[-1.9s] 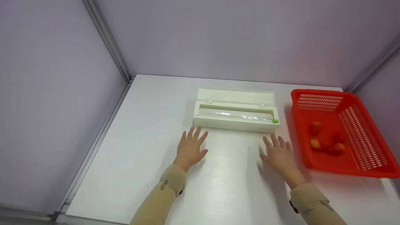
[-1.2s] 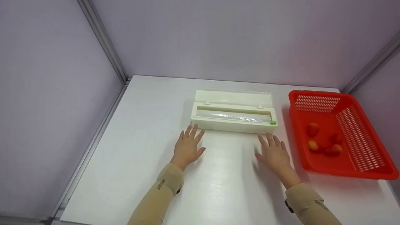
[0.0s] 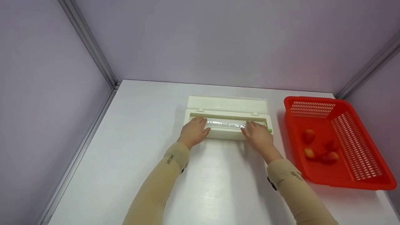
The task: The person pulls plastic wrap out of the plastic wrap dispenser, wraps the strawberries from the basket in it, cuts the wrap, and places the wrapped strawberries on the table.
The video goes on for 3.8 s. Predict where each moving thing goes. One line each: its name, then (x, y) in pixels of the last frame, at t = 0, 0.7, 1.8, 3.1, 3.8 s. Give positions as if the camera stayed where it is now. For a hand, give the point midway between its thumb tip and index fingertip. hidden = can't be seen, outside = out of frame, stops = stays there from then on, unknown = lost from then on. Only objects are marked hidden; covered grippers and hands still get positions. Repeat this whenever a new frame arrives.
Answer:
clear plastic wrap: (226, 124) (226, 123) (227, 122) (228, 117) (231, 113)
left hand: (208, 123) (205, 119) (203, 116) (204, 110) (203, 102)
right hand: (244, 123) (247, 121) (251, 123) (255, 111) (260, 104)

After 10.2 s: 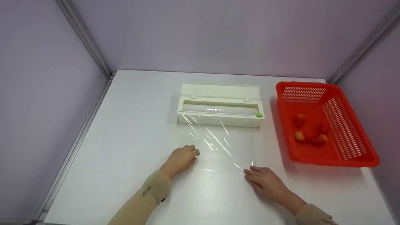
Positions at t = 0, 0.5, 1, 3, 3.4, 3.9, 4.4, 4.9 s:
red and yellow strawberry: (301, 136) (301, 136) (301, 136) hidden hidden (292, 119) (253, 119) (223, 138)
left hand: (197, 156) (206, 153) stops
right hand: (247, 178) (249, 179) (291, 150) unknown

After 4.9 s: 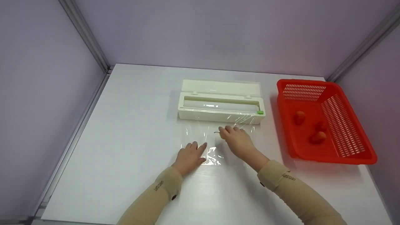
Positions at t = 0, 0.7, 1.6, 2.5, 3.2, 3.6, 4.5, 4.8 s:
clear plastic wrap: (219, 141) (219, 141) (220, 136) (220, 133) stops
red and yellow strawberry: (224, 134) (223, 147) (222, 147) (223, 146) (224, 145) (224, 142) stops
left hand: (207, 150) (208, 153) (205, 143) (192, 146) (188, 137) (207, 135) (226, 139) (226, 138)
right hand: (224, 132) (222, 145) (217, 150) (221, 144) (222, 142) (223, 138) (239, 143) (249, 143)

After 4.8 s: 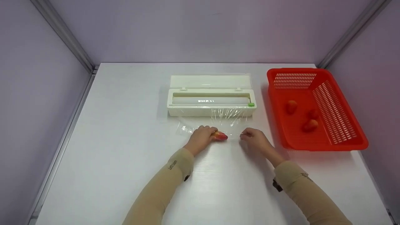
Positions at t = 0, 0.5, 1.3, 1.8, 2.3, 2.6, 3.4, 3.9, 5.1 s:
red and yellow strawberry: (219, 136) (220, 135) (220, 133) (216, 133) (217, 132) (216, 131) (216, 129) (216, 128) (217, 126)
left hand: (218, 133) (218, 131) (219, 129) (216, 131) (197, 133) (187, 133) (182, 128) (184, 128) (213, 124)
right hand: (241, 137) (240, 133) (228, 129) (218, 132) (216, 129) (216, 129) (216, 129) (216, 126) (218, 123)

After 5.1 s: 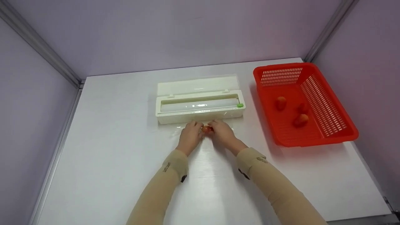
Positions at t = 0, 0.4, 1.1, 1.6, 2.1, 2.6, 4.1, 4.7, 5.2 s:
green sliding cutter: (240, 105) (240, 105) (240, 105) (240, 105) (240, 106) (227, 104) (160, 111) stops
left hand: (204, 128) (205, 129) (202, 127) (226, 109) (240, 104) (229, 105) (165, 110) (211, 130) (212, 128)
right hand: (209, 127) (225, 119) (236, 105) (237, 106) (239, 105) (239, 106) (237, 106) (237, 105) (241, 105)

